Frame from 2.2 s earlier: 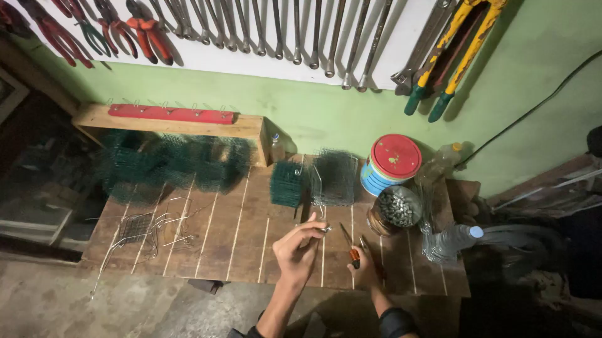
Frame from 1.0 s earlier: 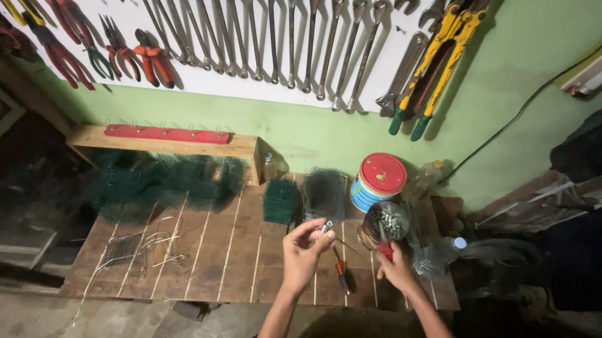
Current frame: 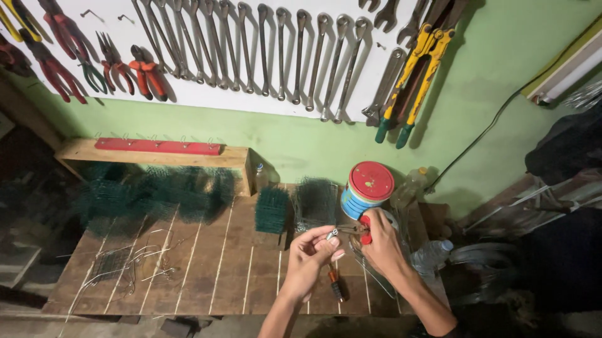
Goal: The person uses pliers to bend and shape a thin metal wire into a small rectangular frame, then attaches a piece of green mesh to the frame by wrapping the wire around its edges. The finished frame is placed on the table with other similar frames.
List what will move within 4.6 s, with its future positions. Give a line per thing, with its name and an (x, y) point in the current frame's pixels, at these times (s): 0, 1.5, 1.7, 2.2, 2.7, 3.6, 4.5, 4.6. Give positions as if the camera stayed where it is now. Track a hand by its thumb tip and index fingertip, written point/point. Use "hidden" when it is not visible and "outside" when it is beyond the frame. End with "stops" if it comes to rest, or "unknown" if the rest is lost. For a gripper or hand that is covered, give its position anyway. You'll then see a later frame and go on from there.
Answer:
red-handled long-nose pliers: (360, 229) (338, 228) (334, 225) (335, 222) (333, 217) (318, 236) (296, 250) (296, 251)
small wire frame with mesh and wheel: (367, 266) (342, 277) (337, 281) (334, 291) (335, 296) (288, 206) (271, 233) (271, 233)
left hand: (334, 242)/(334, 230) (312, 241)/(316, 229) (307, 240)/(312, 230) (306, 246)/(311, 235) (309, 247)/(314, 238) (291, 231)/(287, 223) (272, 240)/(273, 230) (270, 241)/(271, 231)
right hand: (366, 233)/(366, 217) (334, 214)/(343, 217) (330, 215)/(342, 220) (327, 201)/(341, 210) (327, 194)/(336, 199) (310, 240)/(318, 227) (290, 258)/(299, 253) (290, 264)/(302, 258)

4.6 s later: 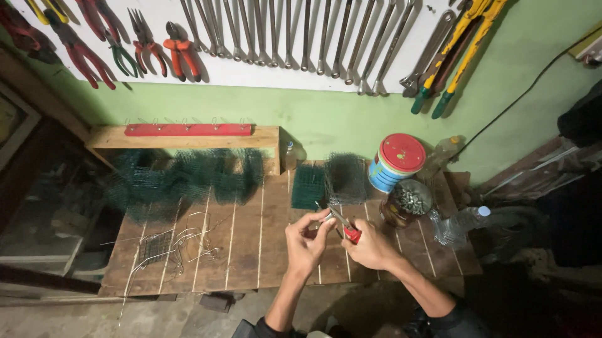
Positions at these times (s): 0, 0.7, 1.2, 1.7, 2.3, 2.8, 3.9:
red-handled long-nose pliers: (348, 228) (349, 228) (355, 240) (357, 212) (370, 209) (369, 208) (360, 209)
small wire frame with mesh and wheel: (325, 213) (321, 213) (303, 208) (318, 196) (335, 181) (339, 184) (347, 182)
left hand: (331, 221)/(330, 211) (322, 223)/(319, 211) (315, 224)/(311, 210) (319, 234)/(317, 225) (322, 233)/(319, 221) (316, 230)/(317, 222) (307, 220)/(304, 211)
right hand: (343, 241)/(354, 235) (338, 236)/(341, 230) (327, 241)/(331, 239) (335, 213)/(340, 213) (346, 204)/(353, 204) (344, 208)/(353, 204) (337, 202)/(350, 188)

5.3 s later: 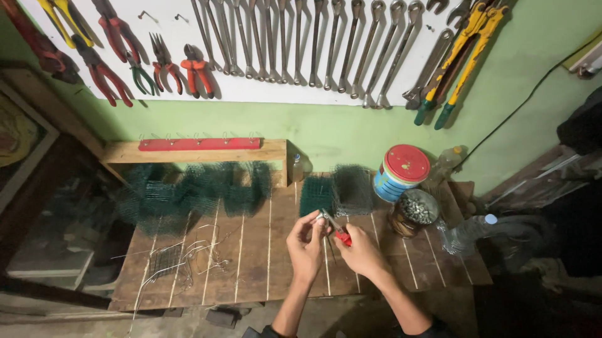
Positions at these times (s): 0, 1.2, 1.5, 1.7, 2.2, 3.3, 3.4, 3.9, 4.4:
red-handled long-nose pliers: (340, 233) (333, 233) (333, 233) (333, 233) (344, 233) (397, 235) (398, 236) (394, 268) (404, 269)
small wire frame with mesh and wheel: (326, 237) (323, 242) (325, 248) (323, 247) (326, 254) (356, 242) (361, 243) (370, 238) (367, 233)
left hand: (320, 222)/(320, 213) (315, 222)/(317, 214) (314, 221)/(317, 212) (313, 222)/(317, 215) (317, 227)/(315, 213) (319, 215)/(324, 203) (326, 215)/(329, 202) (334, 214)/(334, 202) (336, 217)/(336, 209)
right hand: (337, 238)/(344, 237) (328, 241)/(340, 245) (330, 238)/(338, 241) (328, 241)/(338, 243) (334, 238)/(342, 241) (385, 227)/(392, 234) (386, 229)/(393, 235) (390, 273)/(395, 268) (403, 278)/(410, 270)

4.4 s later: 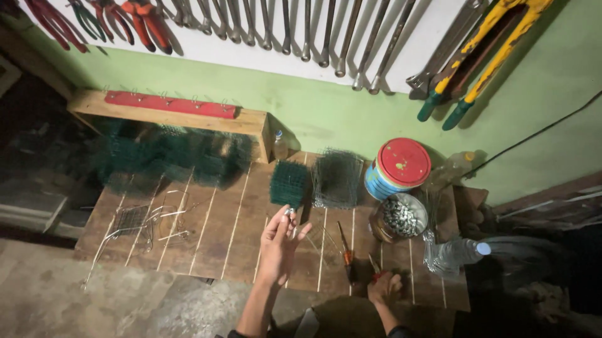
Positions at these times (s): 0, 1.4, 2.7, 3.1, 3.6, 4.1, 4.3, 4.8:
small wire frame with mesh and wheel: (318, 242) (336, 224) (205, 216) (234, 224) (239, 231) (239, 229) stops
left hand: (285, 219)/(290, 207) (317, 222)/(321, 212) (193, 215)/(197, 204) (224, 220)/(225, 213) (228, 229)/(232, 219) (228, 249)/(226, 247) (230, 250)/(234, 231) (231, 252)/(238, 231)
right hand: (373, 281)/(383, 274) (366, 228)/(365, 220) (220, 227)/(229, 214) (248, 238)/(250, 221) (253, 242)/(252, 229) (251, 240)/(247, 227) (257, 236)/(258, 233) (246, 244)/(253, 226)

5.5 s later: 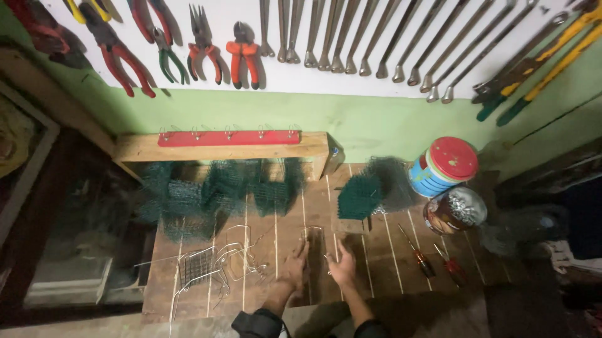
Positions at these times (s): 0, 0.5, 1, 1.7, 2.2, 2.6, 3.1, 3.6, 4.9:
left hand: (308, 271)/(307, 241) (295, 244)/(291, 219) (322, 245)/(317, 222) (377, 236)/(368, 217) (404, 242)/(398, 223) (410, 256)/(405, 235) (441, 259)/(436, 239) (502, 250)/(492, 229) (471, 244)/(462, 222)
right hand: (329, 254)/(337, 239) (362, 244)/(365, 229) (390, 250)/(395, 236) (438, 238)/(443, 217) (450, 238)/(457, 218) (455, 242)/(464, 223) (480, 243)/(490, 224) (545, 238)/(554, 219) (510, 233)/(517, 214)

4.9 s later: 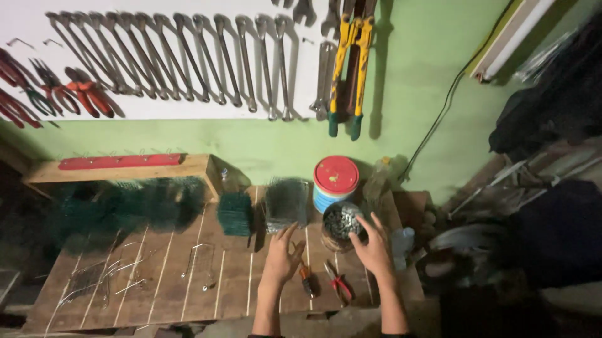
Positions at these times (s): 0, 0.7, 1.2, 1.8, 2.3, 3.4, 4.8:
long bent metal wire: hidden hidden (389, 265) (388, 266) (390, 258) (406, 228) (299, 210)
left hand: (303, 243)/(296, 223) (362, 243)/(357, 226) (383, 271)/(375, 255) (389, 270)/(376, 255) (389, 269)/(376, 253) (399, 238)/(393, 231) (292, 231)/(295, 226)
right hand: (352, 235)/(358, 217) (421, 239)/(430, 224) (395, 259)/(398, 253) (395, 254)/(397, 251) (400, 250)/(399, 252) (423, 239)/(419, 235) (324, 235)/(322, 224)

